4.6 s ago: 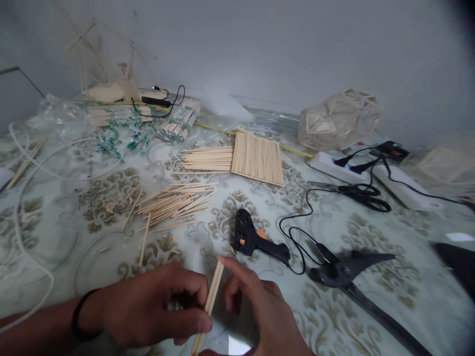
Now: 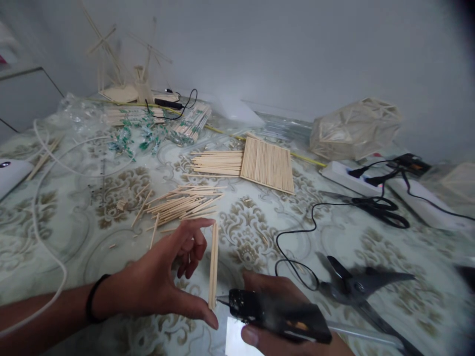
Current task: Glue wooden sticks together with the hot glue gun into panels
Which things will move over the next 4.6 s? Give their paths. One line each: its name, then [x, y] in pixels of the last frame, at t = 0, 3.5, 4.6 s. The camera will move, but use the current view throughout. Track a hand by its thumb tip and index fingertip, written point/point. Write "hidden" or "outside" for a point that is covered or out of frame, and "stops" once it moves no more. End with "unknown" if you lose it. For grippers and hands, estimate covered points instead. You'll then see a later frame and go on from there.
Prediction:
narrow strip of glued wooden sticks: [214, 265] [222, 306] [238, 333]
black hot glue gun: hidden [294, 284] [283, 235]
left hand: [217, 334]/[214, 225] outside/[224, 249] outside/[247, 301]

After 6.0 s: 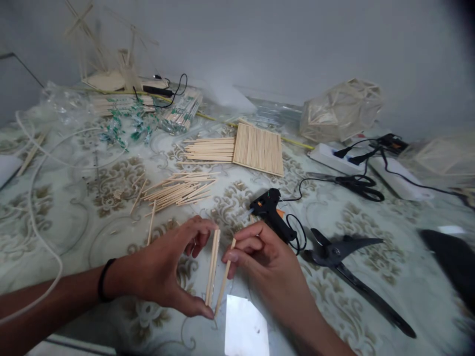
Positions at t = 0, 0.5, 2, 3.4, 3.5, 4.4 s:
narrow strip of glued wooden sticks: [212, 268] [214, 276] [213, 269] [214, 267] [214, 267] [214, 255]
left hand: [211, 319]/[220, 233] [214, 329]/[226, 242] [211, 334]/[214, 226] [214, 314]/[220, 229] [215, 315]/[222, 231] [210, 263]/[220, 224]
right hand: [223, 247]/[237, 244] [217, 252]/[234, 243] [222, 323]/[227, 225] [207, 300]/[216, 229] [207, 299]/[217, 229] [208, 284]/[219, 224]

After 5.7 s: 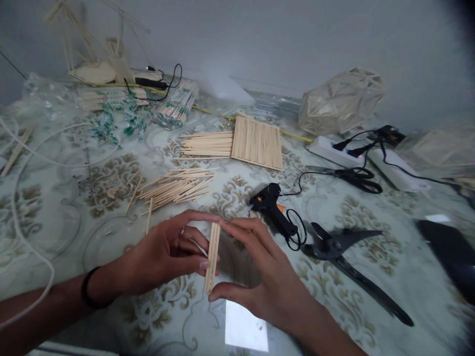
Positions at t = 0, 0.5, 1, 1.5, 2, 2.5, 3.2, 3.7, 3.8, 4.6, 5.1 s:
narrow strip of glued wooden sticks: [212, 258] [210, 252] [208, 249] [208, 257] [207, 258] [207, 261] [205, 254] [207, 244] [208, 242] [209, 237] [219, 267]
left hand: [211, 267]/[217, 222] [209, 260]/[210, 217] [208, 250]/[207, 215] [211, 255]/[215, 223] [211, 252]/[213, 224] [210, 255]/[213, 227] [209, 250]/[208, 223] [204, 240]/[198, 213] [203, 239]/[197, 212] [202, 241]/[200, 200] [207, 278]/[224, 235]
right hand: [205, 295]/[217, 223] [209, 285]/[215, 224] [208, 280]/[214, 232] [203, 293]/[213, 219] [207, 290]/[212, 222] [204, 294]/[213, 229] [200, 300]/[210, 219] [206, 284]/[217, 288] [207, 277]/[217, 288] [236, 238]/[242, 261] [236, 235]/[236, 255]

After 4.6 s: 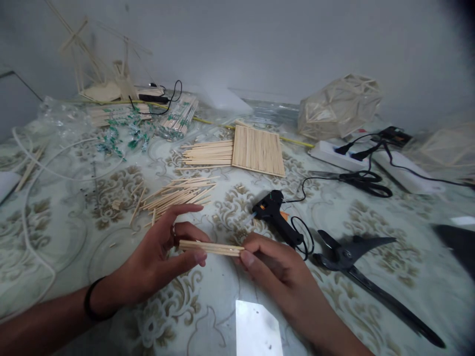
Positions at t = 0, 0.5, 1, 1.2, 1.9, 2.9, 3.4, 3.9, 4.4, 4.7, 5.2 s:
narrow strip of glued wooden sticks: [212, 248] [223, 280] [235, 250] [234, 246] [234, 245] [227, 239] [231, 241] [230, 244] [229, 249] [233, 246] [237, 256]
left hand: [204, 252]/[201, 210] [210, 292]/[226, 246] [215, 266]/[209, 278] [211, 258]/[205, 272] [208, 247]/[203, 264] [197, 231]/[194, 253] [202, 232]/[198, 245] [201, 232]/[196, 249] [201, 233]/[196, 252] [204, 232]/[198, 247] [206, 244]/[199, 262]
right hand: [239, 249]/[246, 273] [238, 246]/[240, 267] [261, 231]/[256, 249] [259, 231]/[255, 248] [260, 233]/[255, 237] [257, 237]/[256, 254] [262, 238]/[255, 240] [246, 254]/[248, 245] [249, 258]/[252, 257] [252, 252]/[253, 250] [238, 261]/[238, 257]

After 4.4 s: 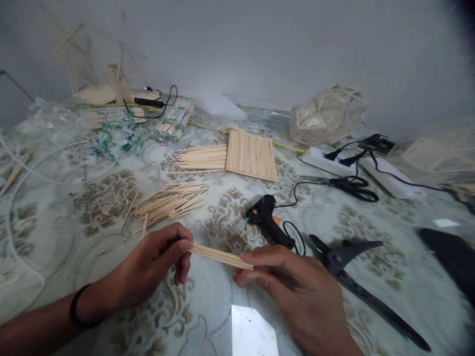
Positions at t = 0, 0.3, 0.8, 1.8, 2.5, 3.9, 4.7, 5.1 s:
narrow strip of glued wooden sticks: [220, 256] [224, 252] [229, 263] [230, 272] [232, 273] [213, 282] stops
left hand: [193, 240]/[187, 259] [195, 238]/[190, 254] [198, 250]/[191, 269] [200, 257]/[192, 284] [200, 261]/[188, 286] [201, 276]/[193, 288] [204, 277]/[201, 287] [202, 265]/[194, 292]
right hand: [239, 266]/[242, 264] [243, 259]/[244, 257] [229, 268]/[229, 264] [219, 274]/[216, 271] [219, 277]/[215, 270] [214, 284]/[206, 284] [213, 280]/[227, 317] [214, 282]/[231, 320]

